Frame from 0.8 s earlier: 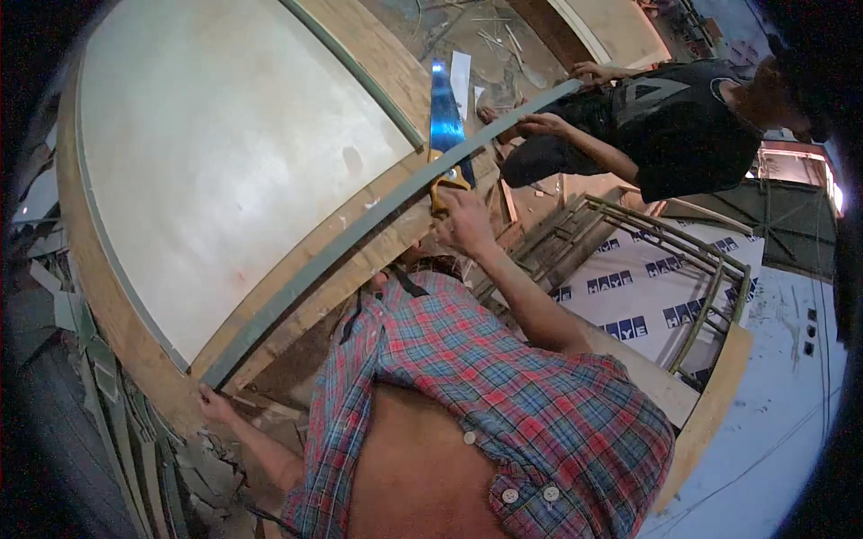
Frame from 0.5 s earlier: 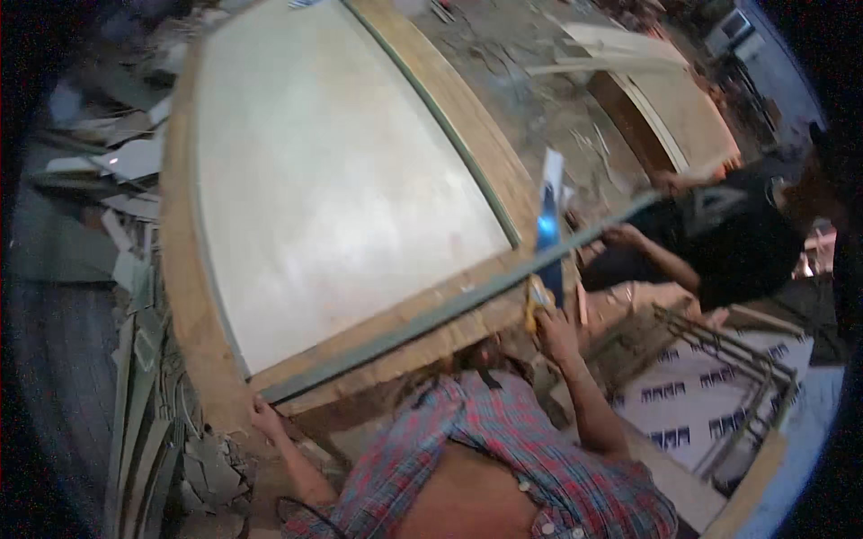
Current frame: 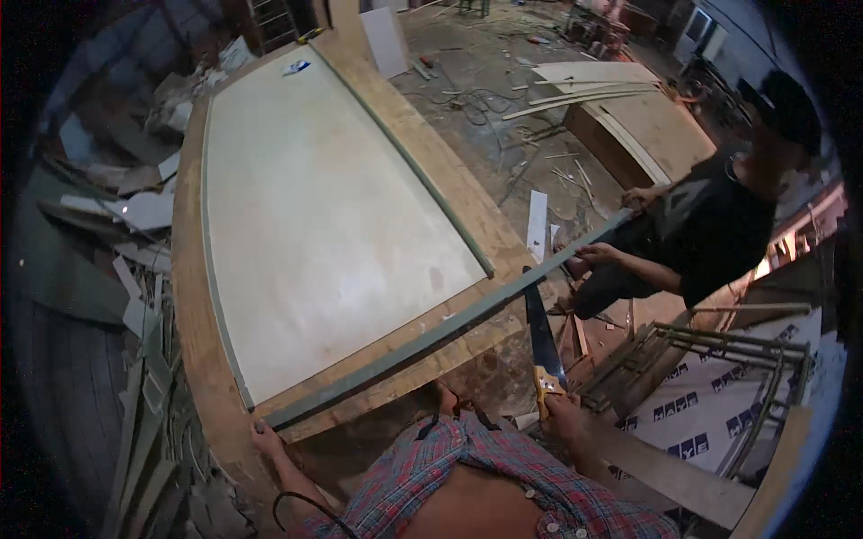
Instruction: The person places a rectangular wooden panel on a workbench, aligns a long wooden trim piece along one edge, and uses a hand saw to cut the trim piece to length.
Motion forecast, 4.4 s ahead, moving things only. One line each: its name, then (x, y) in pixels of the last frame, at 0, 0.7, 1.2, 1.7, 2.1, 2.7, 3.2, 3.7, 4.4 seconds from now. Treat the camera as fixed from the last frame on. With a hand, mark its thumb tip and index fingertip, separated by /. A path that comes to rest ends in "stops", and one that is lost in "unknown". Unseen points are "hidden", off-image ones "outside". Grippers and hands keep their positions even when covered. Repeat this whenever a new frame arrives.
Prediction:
hand saw with yellow handle: (542, 345) (570, 431) (446, 297) (451, 276) (442, 276) (435, 279) (431, 281) (420, 285) (419, 282)
long gray-green wooden trim piece: (452, 325) (471, 308) (439, 335) (397, 358) (393, 363) (431, 340) (420, 346) stops
left hand: (259, 414)/(251, 417) (261, 399)/(255, 400) (277, 414)/(263, 405) (281, 411)/(270, 398) (280, 420)/(269, 407) (274, 412)/(265, 398) (277, 415)/(264, 403) (275, 412)/(266, 404) (277, 411)/(270, 408)
right hand: (546, 413)/(549, 400) (560, 468)/(565, 465) (450, 365)/(451, 357) (458, 336)/(462, 327) (468, 334)/(462, 321) (458, 330)/(451, 322) (448, 337)/(444, 325) (452, 334)/(447, 324) (452, 330)/(449, 319)

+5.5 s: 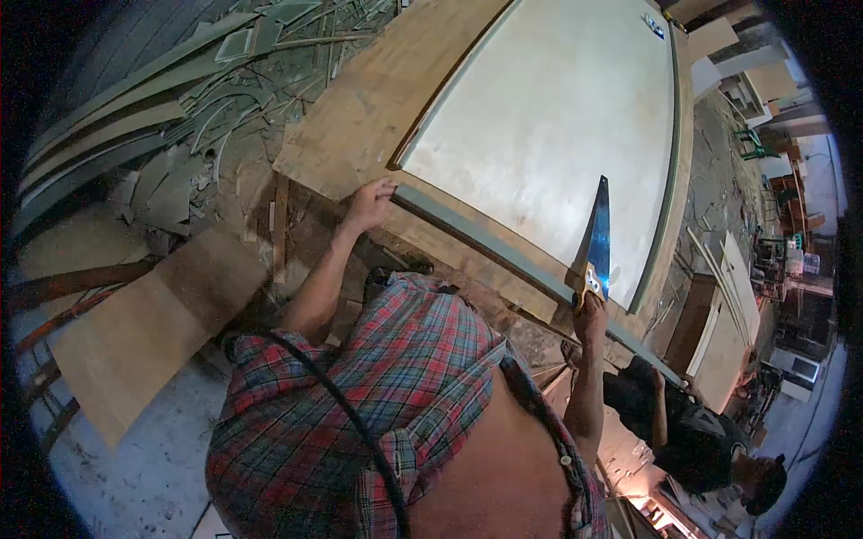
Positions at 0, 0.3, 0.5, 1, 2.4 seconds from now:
left hand: (386, 192)/(391, 174) (382, 191)/(388, 174) (386, 194)/(391, 174) (386, 201)/(390, 179) (481, 195)/(494, 162)
right hand: (581, 303)/(586, 289) (580, 300)/(585, 288) (581, 295)/(585, 293) (579, 299)/(582, 292) (566, 288)/(566, 281)

